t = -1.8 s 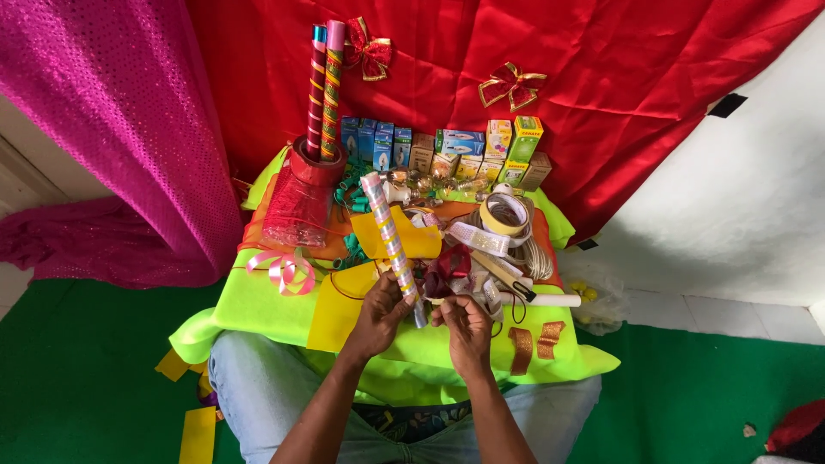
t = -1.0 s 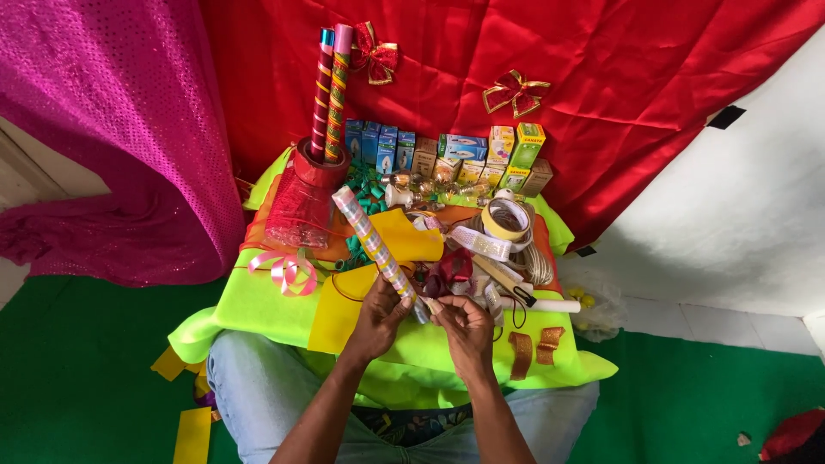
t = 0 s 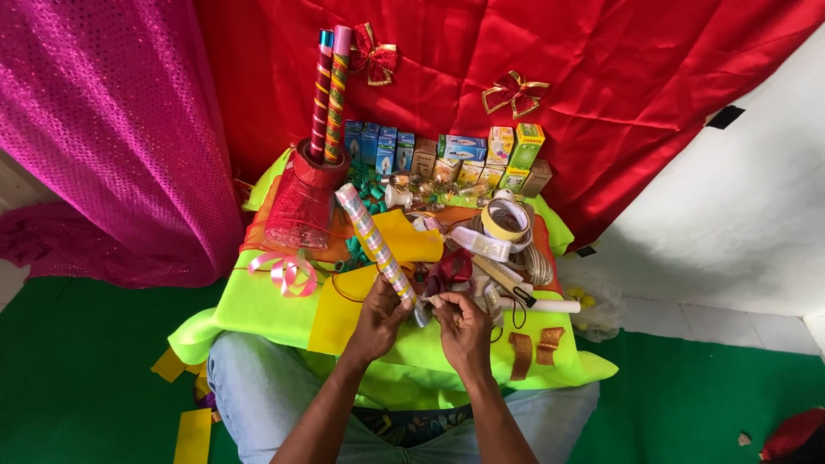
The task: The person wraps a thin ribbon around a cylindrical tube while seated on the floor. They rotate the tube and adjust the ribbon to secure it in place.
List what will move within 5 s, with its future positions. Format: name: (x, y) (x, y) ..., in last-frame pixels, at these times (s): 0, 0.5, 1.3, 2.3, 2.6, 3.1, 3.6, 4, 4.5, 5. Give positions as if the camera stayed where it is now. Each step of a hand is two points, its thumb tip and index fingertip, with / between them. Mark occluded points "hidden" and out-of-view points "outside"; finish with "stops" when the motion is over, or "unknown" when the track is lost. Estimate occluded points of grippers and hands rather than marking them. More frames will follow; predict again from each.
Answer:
silver-pink tube wound with yellow ribbon: (383, 255) (391, 256) (397, 254) (402, 254) (388, 254) (378, 259) (387, 259) (388, 258) (382, 260) (372, 261)
right hand: (440, 301)/(436, 299) (445, 300)/(441, 295) (445, 304)/(439, 302) (443, 304)/(436, 300) (446, 305)/(436, 297) (437, 302)/(431, 316) (439, 303)/(438, 294) (438, 301)/(437, 295) (433, 307)/(430, 300) (429, 315)/(433, 301)

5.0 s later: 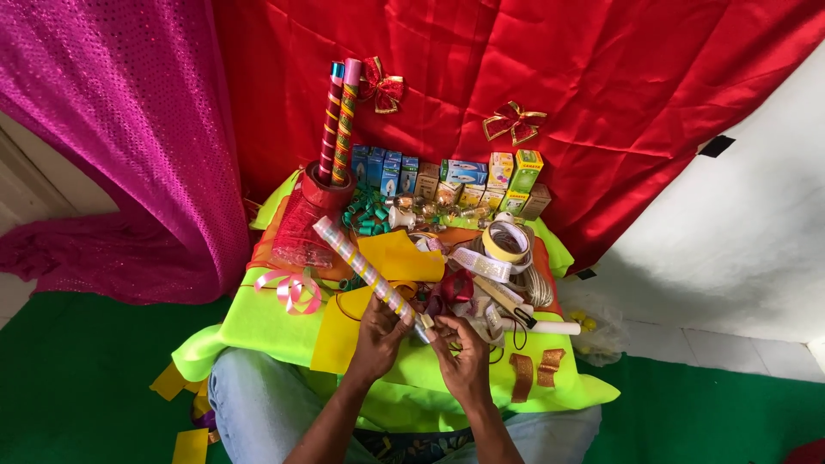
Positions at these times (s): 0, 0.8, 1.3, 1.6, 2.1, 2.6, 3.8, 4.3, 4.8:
right hand: (431, 334)/(435, 321) (424, 338)/(428, 327) (423, 338)/(426, 328) (424, 338)/(426, 327) (415, 345)/(426, 330) (417, 345)/(425, 330) (433, 327)/(435, 322) (438, 323)/(438, 318) (446, 319)/(446, 314)

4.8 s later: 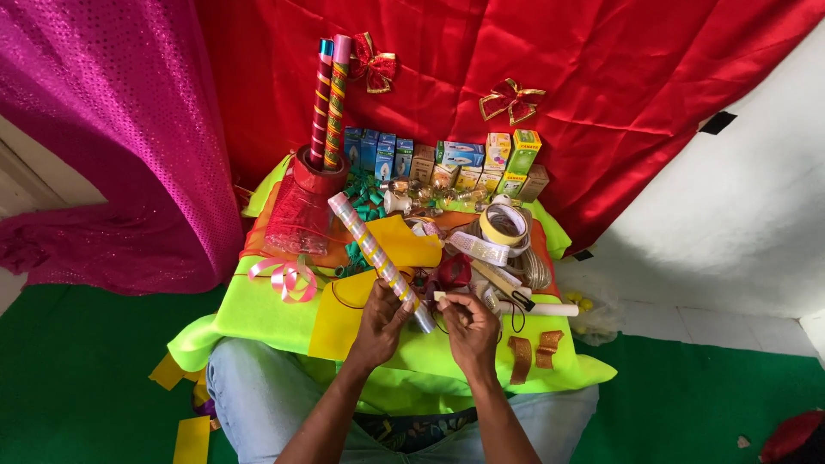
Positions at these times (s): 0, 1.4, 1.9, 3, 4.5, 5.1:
right hand: (444, 304)/(444, 299) (433, 320)/(426, 311) (427, 322)/(423, 309) (427, 316)/(423, 307) (423, 330)/(435, 311) (425, 331)/(445, 306)

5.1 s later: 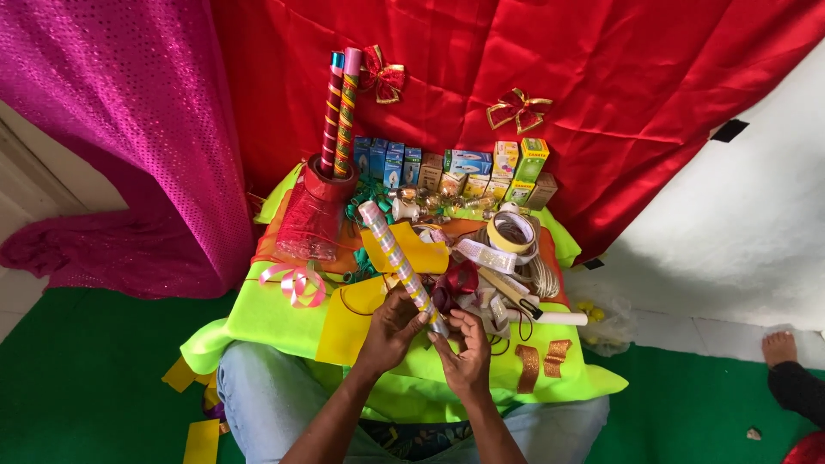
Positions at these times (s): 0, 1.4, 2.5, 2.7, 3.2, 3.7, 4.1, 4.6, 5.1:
silver-pink tube wound with yellow ribbon: (404, 269) (396, 272) (399, 273) (393, 272) (369, 271) (368, 275) stops
copper glitter ribbon piece: (528, 367) (528, 367) (528, 367) (528, 367) (529, 362) (529, 357) (529, 354) (502, 342) (467, 349)
left hand: (427, 317)/(426, 302) (425, 316)/(426, 290) (427, 319)/(423, 302) (427, 317)/(425, 300) (407, 306)/(403, 326) (409, 307)/(402, 304) (411, 308)/(398, 312) (401, 314)/(400, 302) (405, 311)/(404, 301)
right hand: (431, 337)/(451, 313) (425, 336)/(439, 319) (424, 341)/(433, 324) (427, 340)/(435, 321) (511, 319)/(513, 305) (513, 362)/(519, 351) (534, 359)/(528, 346) (515, 334)/(513, 315) (478, 345)/(476, 327)

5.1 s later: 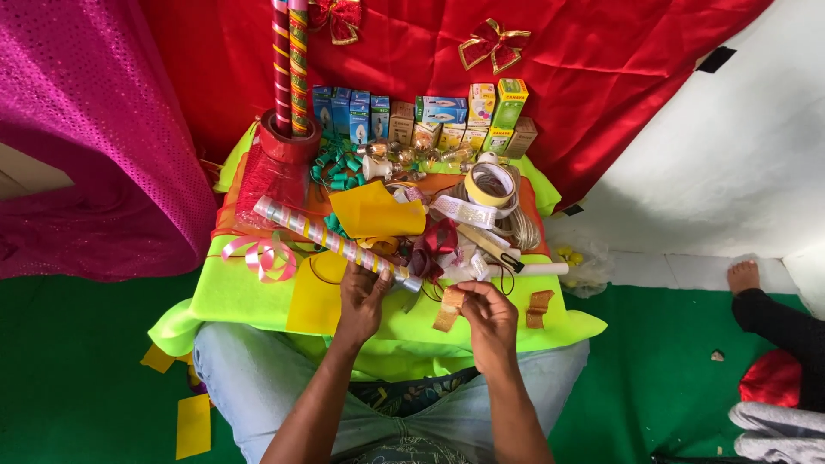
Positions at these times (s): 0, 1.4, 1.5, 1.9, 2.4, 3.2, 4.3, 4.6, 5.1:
copper glitter ribbon piece: (449, 309) (488, 315) (490, 333) hidden hidden hidden hidden hidden hidden
copper glitter ribbon piece: (538, 309) (538, 309) (538, 309) (538, 309) (538, 311) (530, 301) (534, 319) (516, 297) (444, 291)
left hand: (383, 275)/(380, 266) (390, 274)/(384, 262) (392, 274)/(381, 272) (392, 274)/(382, 260) (391, 276)/(383, 262) (387, 276)/(384, 254) (389, 276)/(380, 259) (390, 275)/(380, 259) (384, 257)/(380, 244)
right hand: (459, 305)/(456, 287) (522, 311)/(510, 287) (527, 309)/(515, 288) (480, 320)/(485, 304) (541, 303)/(550, 300) (529, 299)/(545, 292) (536, 328)/(540, 341) (506, 314)/(506, 300) (437, 299)/(443, 288)

